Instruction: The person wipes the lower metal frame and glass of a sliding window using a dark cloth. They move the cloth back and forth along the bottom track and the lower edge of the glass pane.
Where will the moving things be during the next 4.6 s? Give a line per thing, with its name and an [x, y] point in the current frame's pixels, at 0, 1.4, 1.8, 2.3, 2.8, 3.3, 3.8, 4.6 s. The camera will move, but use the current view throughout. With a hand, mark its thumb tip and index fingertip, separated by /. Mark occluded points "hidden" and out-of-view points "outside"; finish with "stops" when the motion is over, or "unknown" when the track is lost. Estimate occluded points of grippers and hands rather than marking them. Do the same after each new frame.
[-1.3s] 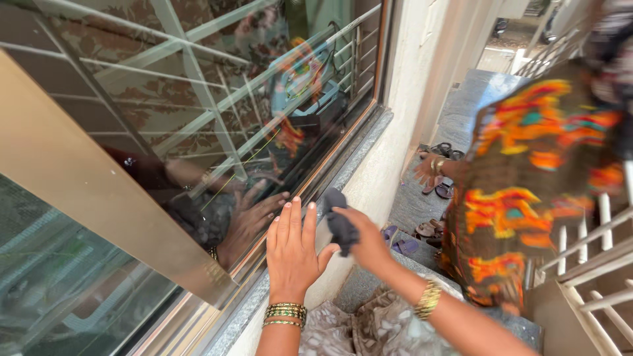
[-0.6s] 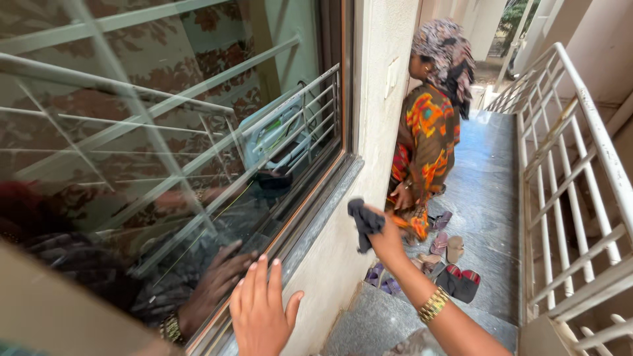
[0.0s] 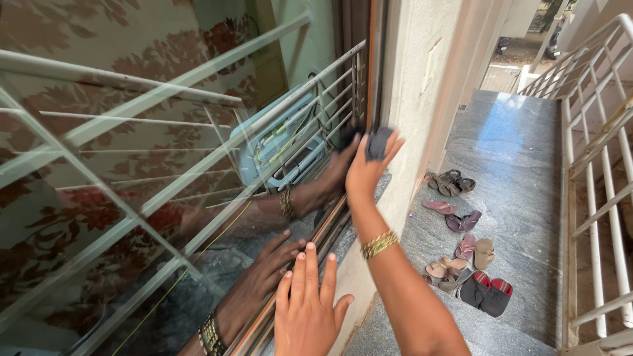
dark grey cloth: [378, 144] [384, 158] [394, 145] [391, 178] [381, 195] [383, 181] [298, 277] [311, 244]
left hand: [351, 293]/[331, 252] [356, 304]/[331, 259] [380, 296]/[352, 251] [377, 299]/[353, 254] [377, 293]/[351, 252] [378, 299]/[347, 256] [323, 332]/[286, 296] outside/[268, 322]
right hand: [366, 136]/[398, 131] [373, 156]/[384, 143] [375, 151]/[393, 125] [377, 191]/[385, 173] [360, 203]/[379, 179] [367, 183]/[372, 180] [283, 295]/[302, 258] [294, 252]/[315, 227]

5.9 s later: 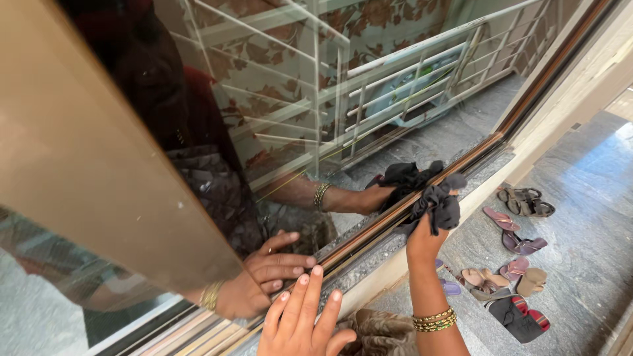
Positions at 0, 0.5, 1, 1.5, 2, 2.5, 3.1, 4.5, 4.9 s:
dark grey cloth: [437, 204] [345, 265] [419, 220] [401, 232] [376, 253] [429, 216] [372, 245] [380, 244] [440, 207]
left hand: [352, 333]/[335, 289] [360, 344]/[340, 295] [352, 346]/[337, 292] [367, 320]/[346, 274] [389, 312]/[378, 261] [395, 313]/[379, 262] [393, 318]/[377, 265] [400, 316]/[383, 264] [401, 313]/[384, 260]
right hand: [427, 205]/[437, 193] [328, 281]/[348, 247] [410, 219]/[424, 200] [388, 236]/[415, 221] [364, 251]/[371, 241] [414, 213]/[442, 195] [351, 262]/[366, 240] [356, 263]/[370, 233] [424, 209]/[436, 189]

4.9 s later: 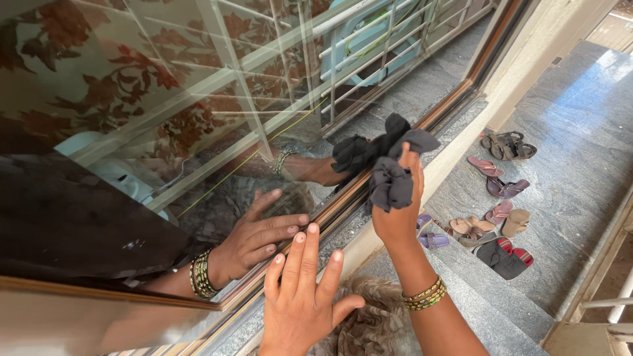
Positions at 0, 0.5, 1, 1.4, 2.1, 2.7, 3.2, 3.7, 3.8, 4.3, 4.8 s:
dark grey cloth: [396, 174] [335, 233] [362, 216] [377, 196] [311, 252] [388, 185] [330, 234] [261, 292] [260, 296] [337, 232] [298, 276]
left hand: [363, 298]/[336, 247] [359, 292]/[332, 242] [365, 301]/[337, 246] [360, 294]/[331, 246] [331, 307]/[301, 258] [334, 315]/[303, 267] [323, 308]/[296, 274] outside outside outside outside
right hand: [379, 178]/[389, 155] [321, 267]/[335, 221] [346, 229]/[373, 195] [359, 205]/[386, 183] [296, 276]/[301, 246] [372, 184]/[380, 166] [310, 232]/[336, 198] [255, 316]/[246, 301] [260, 314]/[251, 302] [319, 230]/[329, 212] [287, 268]/[300, 244]

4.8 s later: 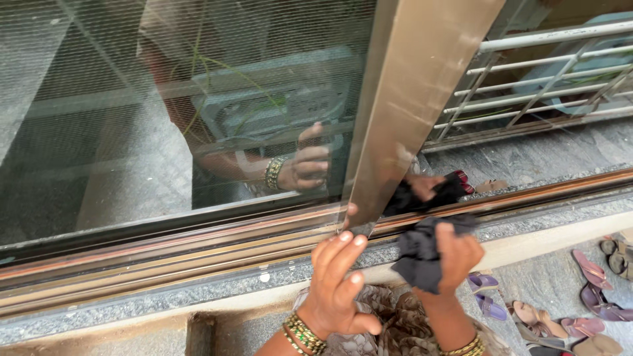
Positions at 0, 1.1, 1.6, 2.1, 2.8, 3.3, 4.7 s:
dark grey cloth: [425, 252] [334, 277] [317, 268] [299, 267] [317, 243] [216, 261] [141, 278]
left hand: [377, 335]/[357, 271] [258, 288]/[256, 275] [243, 289]/[233, 268] [231, 277]/[221, 259] [227, 278]/[219, 259] [238, 299]/[219, 259] [161, 282]/[136, 266]
right hand: [413, 240]/[446, 226] [333, 282]/[336, 259] [309, 276]/[303, 260] [294, 270]/[299, 241] [330, 256]/[312, 236] [238, 276]/[219, 253] [173, 272]/[162, 266]

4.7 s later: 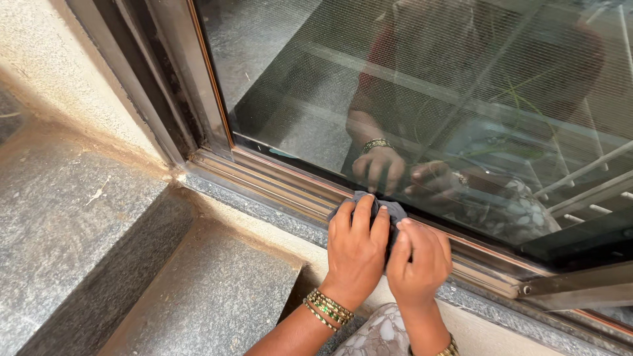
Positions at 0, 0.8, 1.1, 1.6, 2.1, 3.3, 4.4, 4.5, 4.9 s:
dark grey cloth: [376, 216] [240, 158] [223, 155] [301, 193] [196, 177] [265, 207] [312, 216] [287, 204] [300, 209]
left hand: [385, 228]/[377, 204] [231, 158]/[227, 150] [219, 157]/[216, 148] [278, 199]/[274, 192] [200, 182]/[199, 185] [282, 266]/[250, 219] [326, 280]/[300, 226] [310, 270]/[286, 219] [328, 272]/[303, 217]
right hand: [404, 228]/[404, 219] [361, 230]/[384, 206] [357, 233]/[383, 207] [353, 238]/[378, 212] [350, 242]/[376, 213] [267, 246]/[254, 218] [302, 253]/[300, 225] [282, 241]/[278, 214] [296, 242]/[296, 216]

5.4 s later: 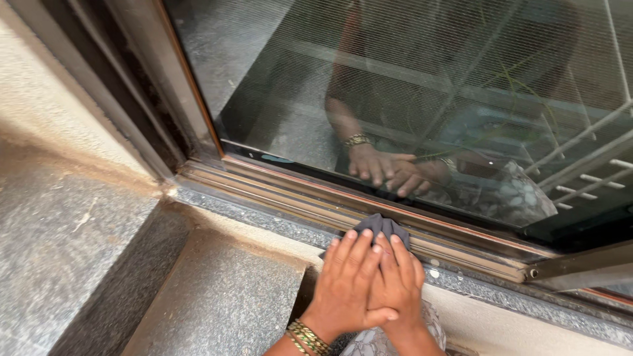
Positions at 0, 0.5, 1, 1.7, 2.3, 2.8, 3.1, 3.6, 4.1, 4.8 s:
dark grey cloth: [374, 235] [334, 218] [429, 247] [400, 250] [547, 298] [523, 279] [561, 291] outside [562, 273] outside
left hand: [390, 309]/[365, 240] [369, 283]/[339, 221] [449, 326]/[433, 255] [413, 316]/[394, 265] outside/[530, 313] outside/[522, 296] outside/[563, 310] outside outside/[571, 287] outside
right hand: [364, 267]/[369, 245] [328, 252]/[328, 223] [418, 271]/[428, 250] [387, 271]/[393, 253] [528, 307]/[549, 306] [510, 289]/[522, 283] [541, 304]/[564, 298] [627, 317]/outside [545, 285]/[572, 279] outside

